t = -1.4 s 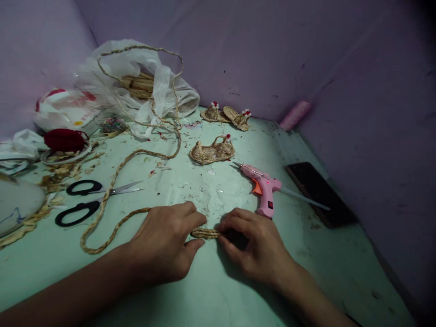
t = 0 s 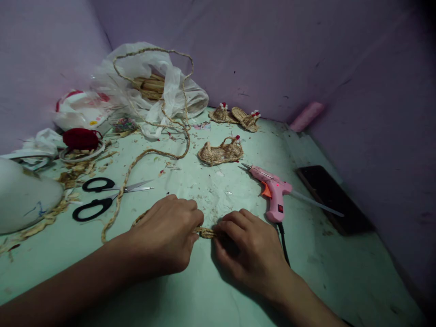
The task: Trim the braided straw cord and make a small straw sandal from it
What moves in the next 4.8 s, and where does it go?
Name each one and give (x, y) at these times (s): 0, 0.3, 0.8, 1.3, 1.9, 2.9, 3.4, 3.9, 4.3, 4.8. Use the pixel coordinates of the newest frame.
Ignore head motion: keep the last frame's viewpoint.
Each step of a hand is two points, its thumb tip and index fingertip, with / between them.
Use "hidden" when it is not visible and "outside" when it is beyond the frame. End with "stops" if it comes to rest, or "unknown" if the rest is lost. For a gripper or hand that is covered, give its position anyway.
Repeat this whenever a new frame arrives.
braided straw cord with coiled end: (206, 233) (208, 233) (206, 233) (206, 231) (205, 230) (204, 234) (216, 235) (220, 235) (227, 236) (229, 233)
left hand: (196, 230)/(195, 234) (191, 230)/(189, 238) (195, 222)/(187, 235) (194, 224)/(194, 232) (197, 217)/(199, 224) (198, 237)/(194, 241) (206, 238)/(205, 233) (207, 234)/(210, 240) (216, 237)/(218, 240) (213, 240)/(222, 248)
right hand: (219, 239)/(214, 235) (219, 241)/(214, 232) (212, 235)/(211, 237) (213, 236)/(211, 233) (214, 236)/(212, 239) (215, 236)/(210, 235) (235, 240)/(228, 236) (236, 238)/(231, 237) (240, 240)/(235, 233) (242, 230)/(232, 229)

